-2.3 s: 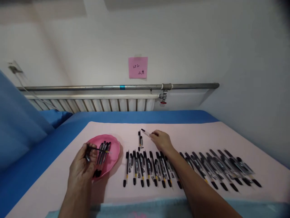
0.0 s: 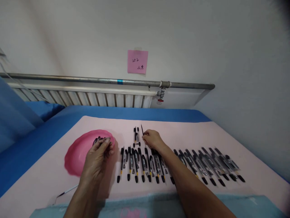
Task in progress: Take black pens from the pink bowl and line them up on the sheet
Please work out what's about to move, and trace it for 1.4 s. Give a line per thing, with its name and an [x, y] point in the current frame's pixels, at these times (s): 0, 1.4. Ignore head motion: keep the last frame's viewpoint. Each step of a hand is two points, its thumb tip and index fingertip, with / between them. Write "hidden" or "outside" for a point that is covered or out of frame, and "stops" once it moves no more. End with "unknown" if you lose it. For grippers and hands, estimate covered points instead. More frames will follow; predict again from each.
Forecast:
thin black pen refill: [143, 133] [137, 135]
left hand: [109, 140]/[108, 139] [121, 145]/[121, 140]

